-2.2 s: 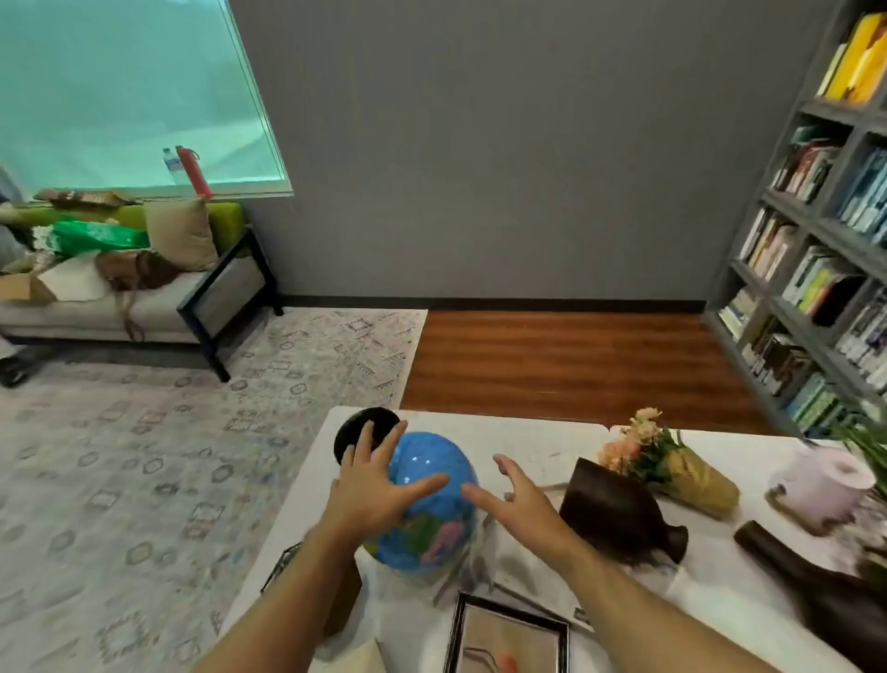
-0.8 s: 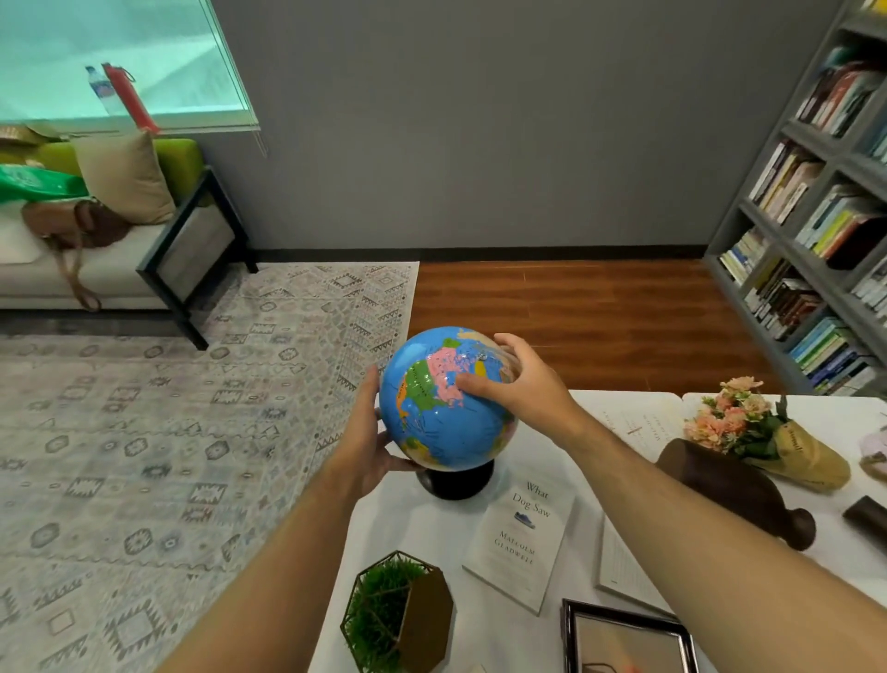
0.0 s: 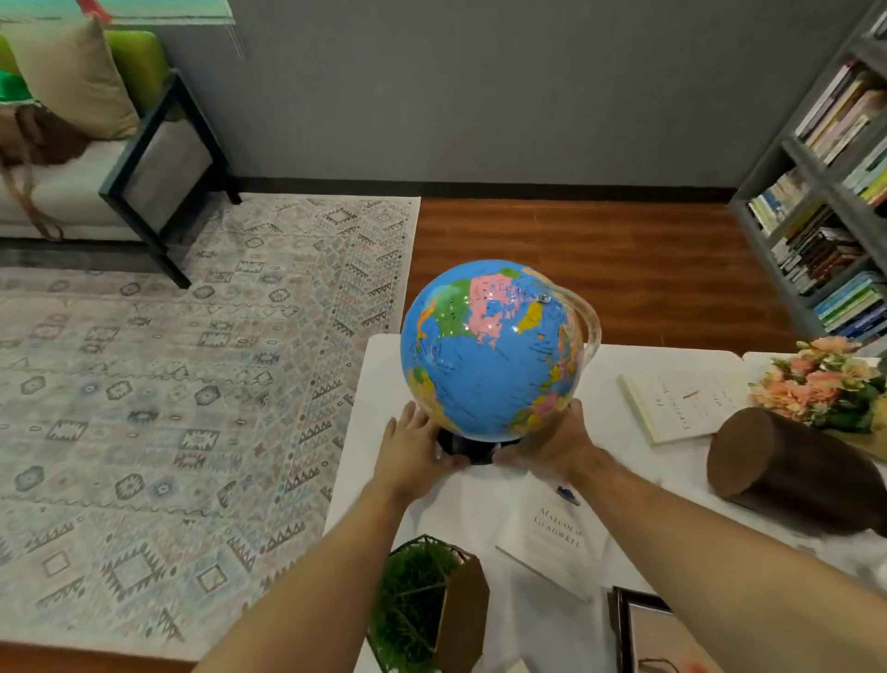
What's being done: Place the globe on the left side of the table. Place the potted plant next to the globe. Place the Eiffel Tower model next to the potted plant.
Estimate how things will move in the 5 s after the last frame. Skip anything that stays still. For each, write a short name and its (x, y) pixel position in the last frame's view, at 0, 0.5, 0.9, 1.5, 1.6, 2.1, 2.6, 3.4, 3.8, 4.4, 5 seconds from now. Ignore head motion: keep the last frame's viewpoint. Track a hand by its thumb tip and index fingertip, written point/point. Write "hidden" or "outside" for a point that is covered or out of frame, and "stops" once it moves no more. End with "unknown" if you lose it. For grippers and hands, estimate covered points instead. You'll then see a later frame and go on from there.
blue globe on black stand: (492, 354) (441, 326) stops
green plant in geometric wire pot: (427, 606) (427, 606) (427, 606) (427, 614) (426, 594) (402, 501) (394, 482) stops
left hand: (466, 455)/(452, 411) (427, 436)/(415, 394) (413, 442)/(401, 400) (432, 544)/(424, 567) (442, 547)/(420, 531) (408, 526)/(369, 485) (410, 530)/(352, 438) (526, 532)/(520, 492) outside/(718, 623) outside/(718, 625) (604, 570)/(619, 537)
right hand: (491, 454)/(502, 403) (456, 432)/(472, 399) (467, 426)/(477, 403) outside/(440, 583) (440, 666)/(442, 549) (407, 581)/(437, 474) (412, 548)/(423, 484) (580, 531)/(565, 503) outside/(808, 668) outside outside/(783, 651)

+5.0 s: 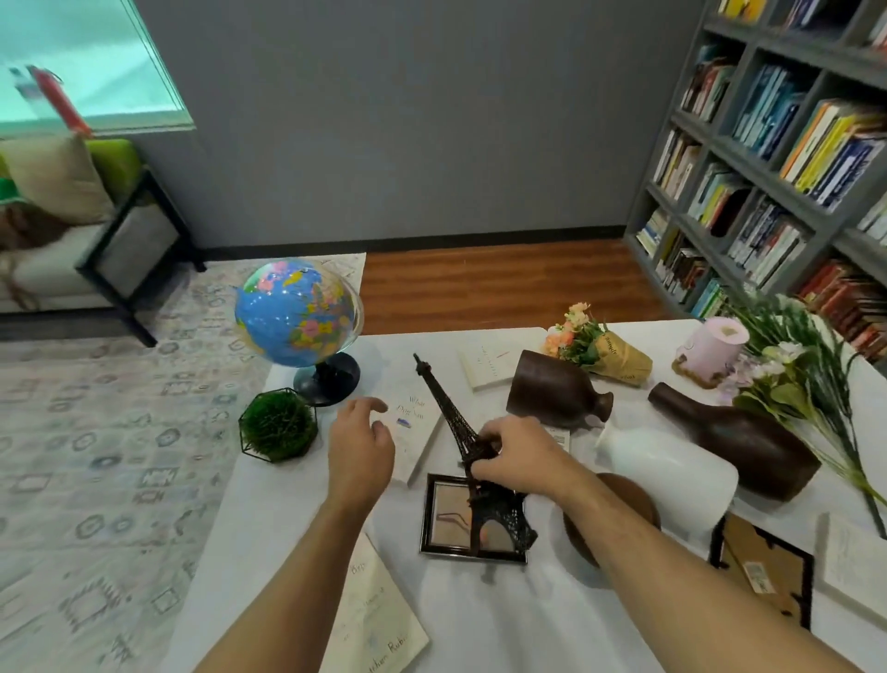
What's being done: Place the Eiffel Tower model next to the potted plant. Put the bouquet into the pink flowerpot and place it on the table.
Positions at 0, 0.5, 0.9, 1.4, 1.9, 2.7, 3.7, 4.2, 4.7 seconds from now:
Eiffel Tower model: (480, 465) (405, 372) (352, 382) (346, 407) stops
peach flower bouquet in paper wrap: (596, 348) (596, 348) (596, 348) (596, 348) (596, 348) (596, 348) (591, 343) (590, 279) (577, 291)
left hand: (373, 425)/(387, 409) (404, 460)/(390, 425) (402, 482)/(402, 445) (350, 461)/(357, 439) (351, 464)/(360, 439) (433, 408)/(445, 398) (548, 355)/(550, 351) (631, 303)/(610, 296) (619, 298)/(586, 294)
right hand: (473, 468)/(474, 458) (408, 375)/(399, 349) (361, 390)/(357, 363) (347, 412)/(345, 386) (348, 414)/(343, 387) (432, 356)/(419, 338) (596, 364)/(613, 337) (596, 309)/(626, 280) (694, 324)/(723, 295)

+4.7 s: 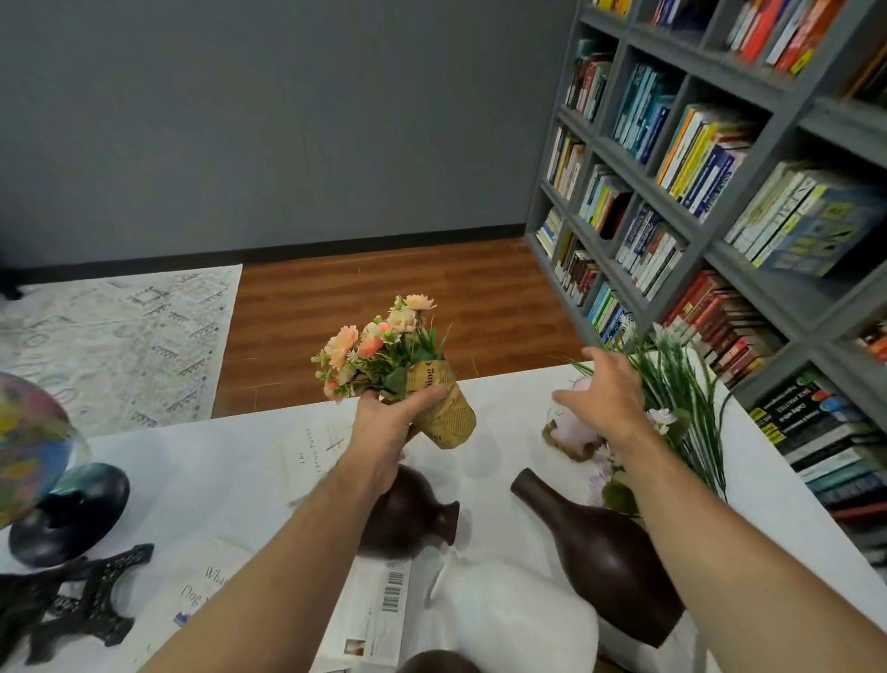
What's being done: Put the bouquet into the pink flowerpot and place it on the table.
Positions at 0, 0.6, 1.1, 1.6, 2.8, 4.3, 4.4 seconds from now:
peach flower bouquet in paper wrap: (399, 372) (369, 362) (364, 339) (365, 317) (167, 422) (133, 453) (133, 453)
pink flowerpot: (575, 426) (527, 392) (462, 413) (418, 396) (208, 477) (185, 497) (185, 497)
book What the Dog Saw: (187, 608) (187, 608) (187, 608) (187, 608) (187, 608) (172, 639) (175, 642)
left hand: (444, 389)/(412, 376) (413, 376)/(383, 363) (417, 360)/(386, 343) (375, 343)/(371, 338) (181, 589)/(199, 536) (180, 639)/(201, 564) (187, 657)/(205, 572)
right hand: (551, 395)/(583, 353) (526, 408)/(552, 369) (474, 422)/(461, 399) (398, 440)/(392, 412) (154, 510)/(206, 433) (185, 536)/(242, 464) (214, 558)/(240, 502)

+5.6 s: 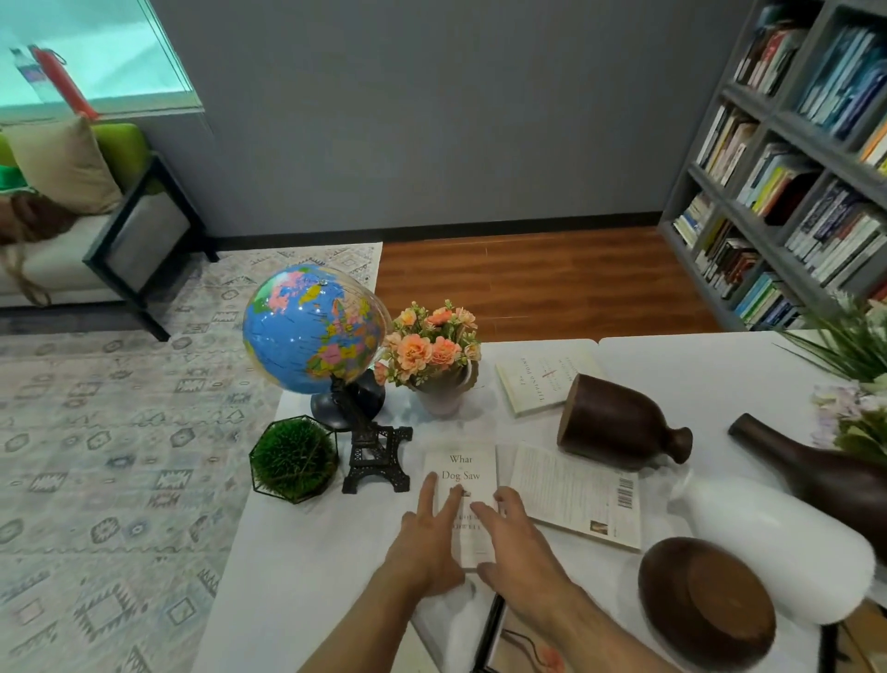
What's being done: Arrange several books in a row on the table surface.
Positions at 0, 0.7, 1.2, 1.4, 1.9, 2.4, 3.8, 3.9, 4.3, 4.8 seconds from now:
book What the Dog Saw: (460, 502) (439, 490) (439, 490) (439, 490) (439, 490) hidden hidden hidden hidden hidden
book Better Than Before: (413, 654) (413, 654) outside outside (415, 614) (460, 477) (455, 480) stops
left hand: (461, 569)/(454, 480) (411, 584)/(403, 515) (379, 600)/(380, 593) (379, 598)/(378, 596) (405, 534)/(410, 507) (419, 510)/(426, 492) (421, 501)/(425, 489) (423, 504)/(421, 466) (448, 516)/(451, 462) (450, 521)/(450, 465)
right hand: (481, 561)/(477, 490) (419, 587)/(423, 557) (379, 666)/(405, 628) (375, 660)/(402, 618) (404, 574)/(427, 554) (474, 444)/(483, 440) (479, 460)/(476, 455) (503, 467)/(503, 444) (578, 536)/(564, 474) (569, 538)/(549, 475)

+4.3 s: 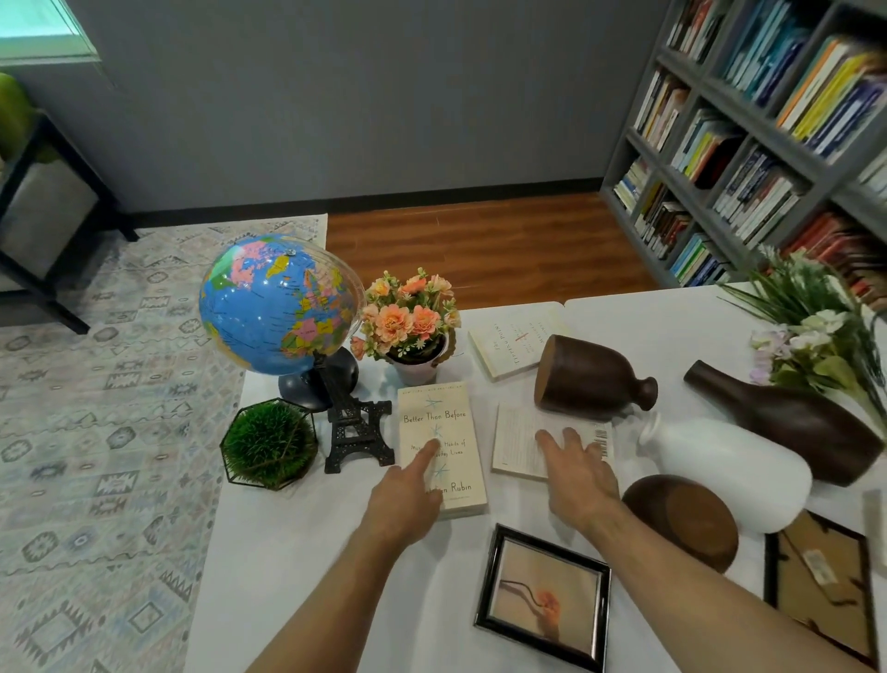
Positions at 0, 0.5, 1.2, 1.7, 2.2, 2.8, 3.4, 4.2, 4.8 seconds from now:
book David and Goliath: (552, 447) (554, 452) (551, 471) (553, 482) (557, 487) (557, 479) (547, 428) (515, 425) (508, 437)
left hand: (437, 482)/(434, 431) (439, 487)/(433, 433) (437, 486)/(432, 433) (437, 486)/(433, 434) (438, 485)/(434, 434) (439, 486)/(433, 433) (530, 395)/(516, 427) (452, 422)/(441, 396) (453, 472)/(432, 414)
right hand: (560, 485)/(542, 430) (551, 489)/(529, 433) (527, 486)/(534, 439) (530, 510)/(555, 443) (527, 495)/(555, 449) (536, 446)/(552, 441) (520, 420)/(548, 427) (533, 439)/(539, 425) (524, 450)/(530, 409)

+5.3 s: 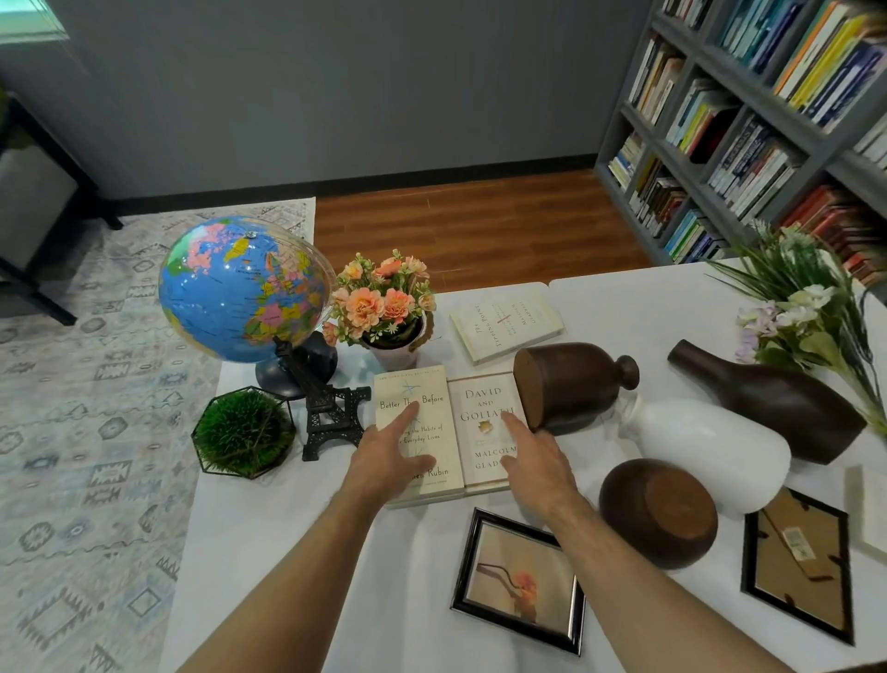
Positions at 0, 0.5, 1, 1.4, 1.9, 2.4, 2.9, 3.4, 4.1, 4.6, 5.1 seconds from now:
book The Tipping Point: (506, 325) (506, 325) (506, 325) (506, 325) (504, 322) (499, 325) (511, 316) (513, 301) (488, 405) (488, 418) (489, 424)
left hand: (430, 457)/(411, 399) (430, 457)/(411, 399) (431, 455)/(412, 399) (456, 442)/(449, 408) (473, 449)/(470, 402) (470, 453)/(472, 403) (473, 451)/(472, 402) (456, 401)/(446, 365) (480, 490)/(466, 405) (474, 485)/(470, 416) (470, 487)/(472, 429)
right hand: (509, 451)/(510, 402) (510, 459)/(509, 413) (510, 459)/(504, 415) (505, 421)/(500, 415) (522, 325)/(544, 313) (530, 354)/(497, 292) (512, 319)/(521, 309) (512, 297)/(521, 290) (505, 422)/(521, 369) (509, 451)/(493, 417) (517, 462)/(495, 420)

